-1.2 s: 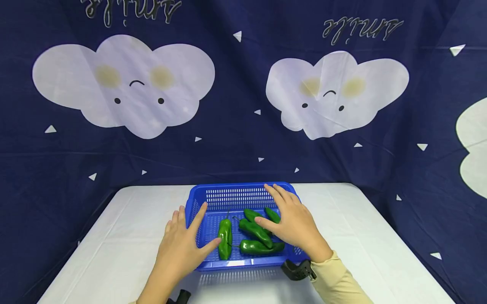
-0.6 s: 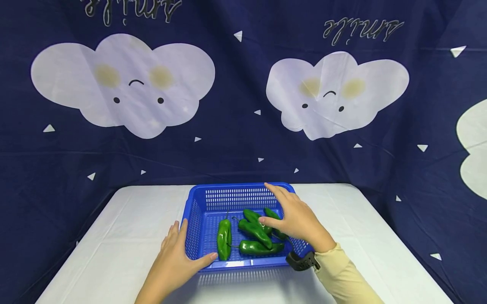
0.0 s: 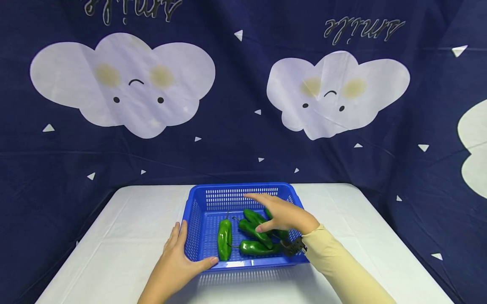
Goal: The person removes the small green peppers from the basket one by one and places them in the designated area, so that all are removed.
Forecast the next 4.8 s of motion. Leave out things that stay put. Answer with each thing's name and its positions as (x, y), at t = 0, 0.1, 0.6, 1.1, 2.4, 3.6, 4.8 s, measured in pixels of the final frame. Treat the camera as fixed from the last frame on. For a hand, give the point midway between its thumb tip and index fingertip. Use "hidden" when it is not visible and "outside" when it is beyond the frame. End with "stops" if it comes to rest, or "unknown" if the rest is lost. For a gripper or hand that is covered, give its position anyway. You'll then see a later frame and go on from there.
right hand: (251, 213) (249, 216) (248, 230) (246, 236) (244, 229) stops

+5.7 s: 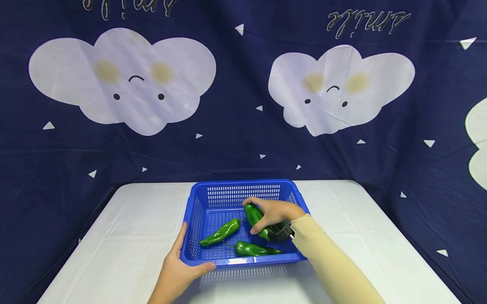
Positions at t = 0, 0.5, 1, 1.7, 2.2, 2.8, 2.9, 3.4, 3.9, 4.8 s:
plump dark green pepper: (257, 220) (266, 212) (290, 204) (327, 208) (331, 216) (329, 226) stops
right hand: (248, 220) (255, 206) (280, 199) (319, 200) (324, 210) (322, 222) (322, 223) (320, 223) (324, 208) (275, 188)

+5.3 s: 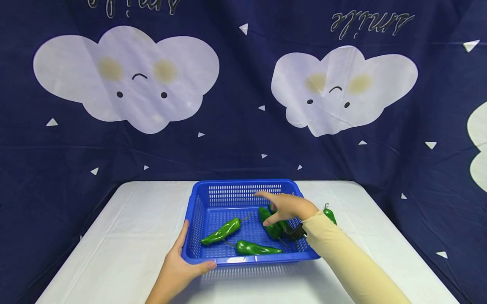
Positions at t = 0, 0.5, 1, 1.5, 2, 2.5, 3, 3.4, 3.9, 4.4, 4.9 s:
right hand: (260, 210) (255, 215) (259, 220) (258, 227) (256, 229) (256, 231) (253, 228) stops

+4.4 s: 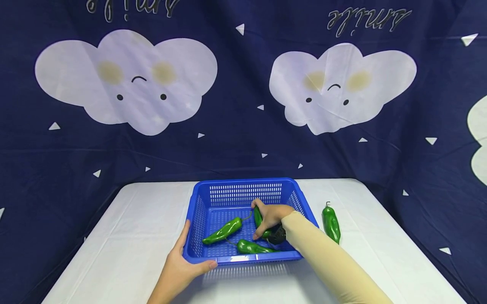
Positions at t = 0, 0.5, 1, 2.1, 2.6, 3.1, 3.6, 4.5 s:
long-stemmed dark green pepper: (262, 222) (261, 222) (262, 221) (261, 219) (262, 211) (274, 200) (309, 198) (350, 213)
right hand: (253, 225) (254, 225) (252, 223) (254, 221) (255, 213) (266, 199) (301, 195) (343, 210)

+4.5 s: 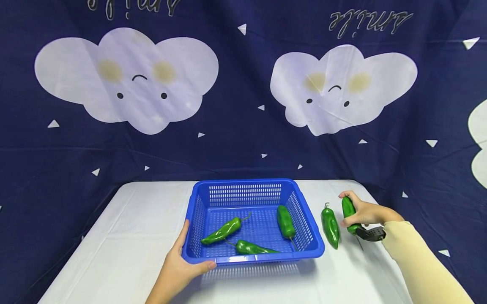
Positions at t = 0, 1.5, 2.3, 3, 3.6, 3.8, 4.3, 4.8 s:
long-stemmed dark green pepper: (350, 215) (344, 233) stops
right hand: (342, 212) (335, 225) (309, 186) (266, 190) (233, 202) (226, 205) (215, 214) (225, 223)

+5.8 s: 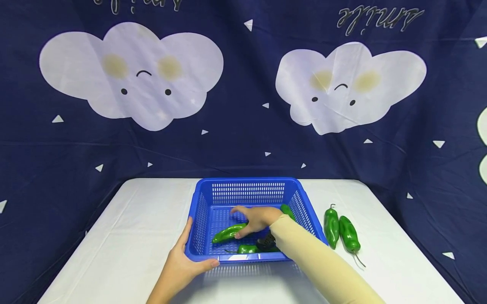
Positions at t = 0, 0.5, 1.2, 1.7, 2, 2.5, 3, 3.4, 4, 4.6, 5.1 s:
slender light green pepper: (231, 232) (240, 222) (243, 219) (241, 220) (243, 216) (250, 221) (250, 219) (251, 219) (250, 217) (246, 212) (249, 204)
right hand: (232, 225) (238, 215) (240, 217) (239, 217) (237, 214) (237, 217) (240, 219) (243, 222) (243, 221) (238, 213) (241, 204)

